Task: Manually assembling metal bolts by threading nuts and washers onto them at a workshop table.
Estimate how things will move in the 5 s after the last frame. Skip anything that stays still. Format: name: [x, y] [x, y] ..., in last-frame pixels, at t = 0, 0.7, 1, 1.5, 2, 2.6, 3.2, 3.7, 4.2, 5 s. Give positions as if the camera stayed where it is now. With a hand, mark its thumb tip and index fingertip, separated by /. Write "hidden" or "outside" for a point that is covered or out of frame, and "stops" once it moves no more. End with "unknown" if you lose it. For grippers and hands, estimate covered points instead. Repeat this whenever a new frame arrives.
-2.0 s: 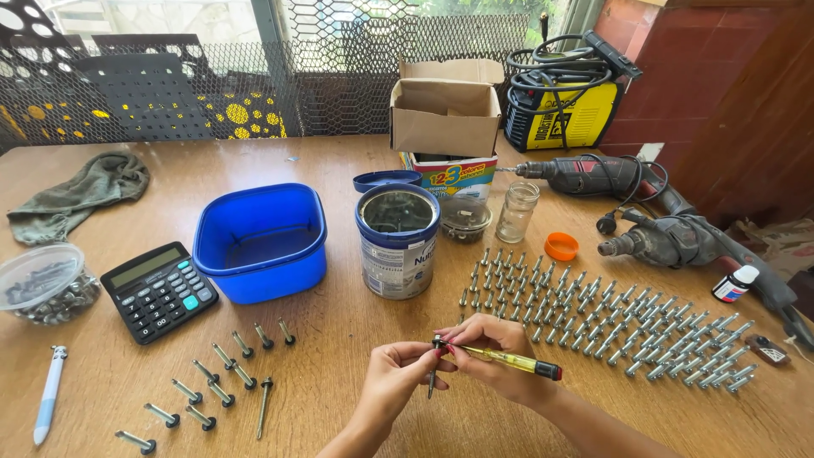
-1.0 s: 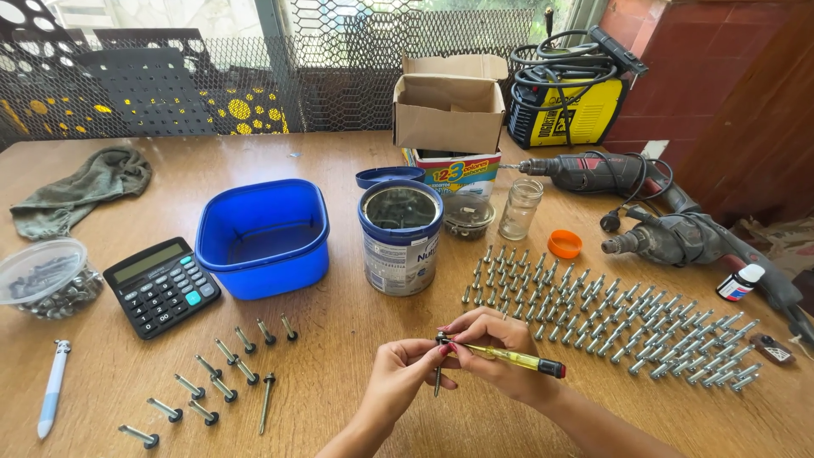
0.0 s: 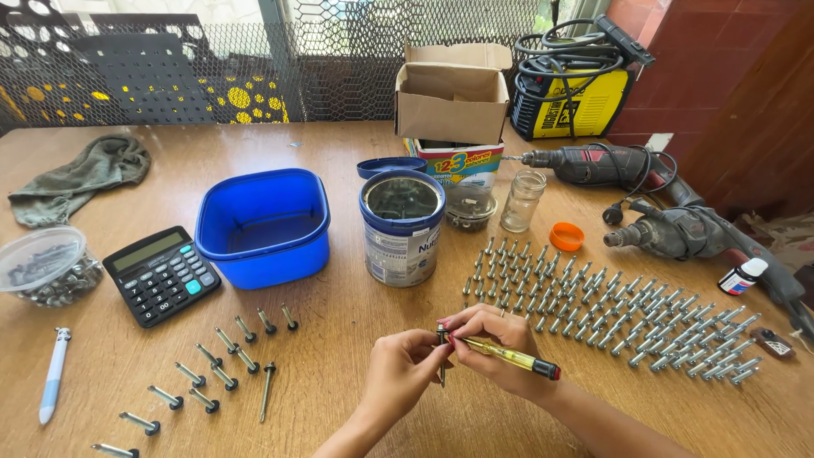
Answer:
yellow tester screwdriver: [507, 355] [517, 342] [515, 343] [515, 345] [513, 347] [515, 344] [512, 342] [513, 337] [508, 345] [511, 349]
left hand: [453, 348]/[451, 352] [449, 341]/[467, 347] [449, 340]/[462, 342] [450, 343]/[456, 347] [456, 349]/[457, 344] [450, 344]/[462, 343] [451, 346]/[453, 345] [446, 341]/[462, 345] [455, 344]/[451, 354] [455, 353]/[453, 349]

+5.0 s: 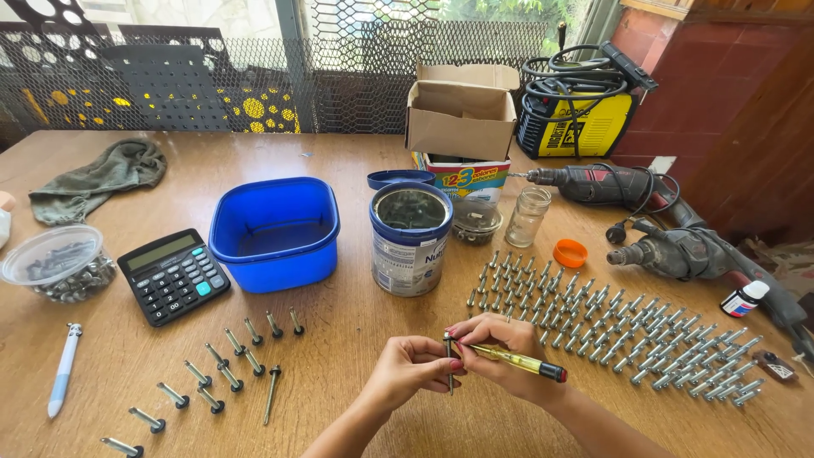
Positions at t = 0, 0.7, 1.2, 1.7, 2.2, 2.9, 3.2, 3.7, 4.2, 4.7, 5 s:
yellow tester screwdriver: [514, 360] [521, 346] [510, 340] [485, 375] [485, 376] [482, 380] [482, 378] [483, 384] [488, 384] [508, 353] [496, 298]
long metal bolt with black washer: [450, 363] [455, 360] [442, 338] [449, 343] [462, 358] [467, 360] [464, 359] [463, 355] [438, 348] [447, 317] [430, 265]
left hand: [458, 363]/[457, 359] [455, 357]/[472, 356] [448, 340]/[450, 334] [453, 346]/[455, 337] [466, 361]/[470, 346] [470, 365]/[473, 354] [466, 362]/[471, 350] [463, 358]/[469, 341] [442, 336]/[443, 337] [448, 336]/[445, 326] [468, 366]/[466, 351]
right hand: [458, 351]/[465, 350] [467, 346]/[470, 341] [469, 324]/[453, 317] [442, 364]/[435, 353] [445, 360]/[444, 351] [446, 362]/[446, 350] [447, 360]/[444, 348] [450, 360]/[441, 347] [437, 380]/[442, 380] [460, 338]/[453, 338] [454, 280]/[450, 270]

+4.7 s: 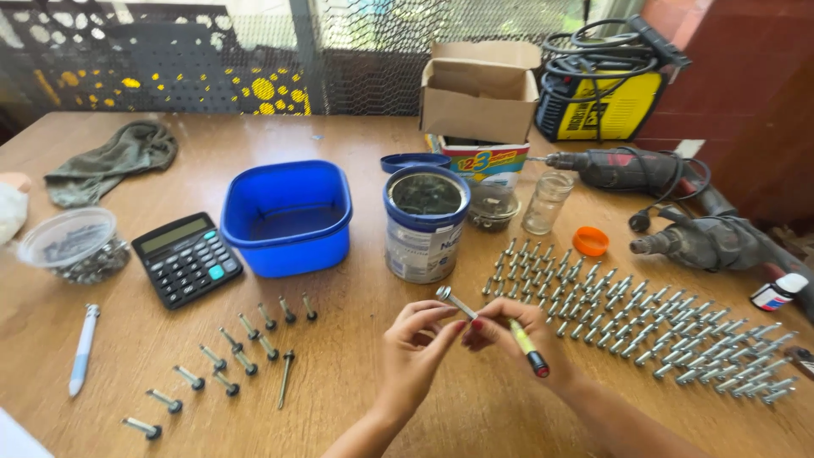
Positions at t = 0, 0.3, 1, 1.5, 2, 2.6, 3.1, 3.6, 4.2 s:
yellow tester screwdriver: [524, 342] [513, 287] [407, 248] [350, 399] [384, 364] [483, 376] [474, 375] [491, 371] [492, 364]
long metal bolt with black washer: [460, 305] [444, 252] hidden hidden hidden hidden hidden hidden hidden
long metal bolt with black washer: [285, 379] [285, 379] [285, 379] [283, 377] [350, 338] [453, 342] [449, 339] [441, 327] [454, 341]
left hand: [462, 324]/[458, 314] [482, 355]/[481, 339] [514, 396]/[509, 378] [502, 414]/[491, 430] [490, 380]/[484, 360] [445, 323]/[467, 319] [449, 321]/[463, 325] [443, 313]/[452, 312] [460, 329]/[467, 340]
right hand: [474, 327]/[467, 326] [469, 268]/[465, 257] [377, 228]/[384, 222] [300, 379]/[275, 382] [356, 350]/[353, 340] [460, 359]/[455, 349] [450, 357]/[449, 349] [463, 347]/[466, 337] [450, 357]/[453, 357]

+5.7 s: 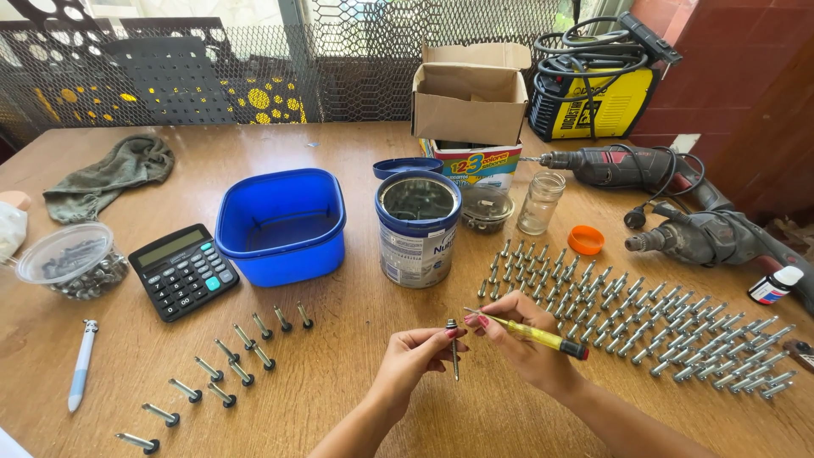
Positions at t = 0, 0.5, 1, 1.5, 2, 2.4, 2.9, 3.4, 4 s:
yellow tester screwdriver: [534, 333] [534, 342] [537, 344] [534, 345] [533, 345] [535, 345] [532, 347] stops
right hand: [485, 324]/[482, 313] [477, 342]/[480, 334] [480, 341]/[485, 338] [478, 342]/[482, 339] stops

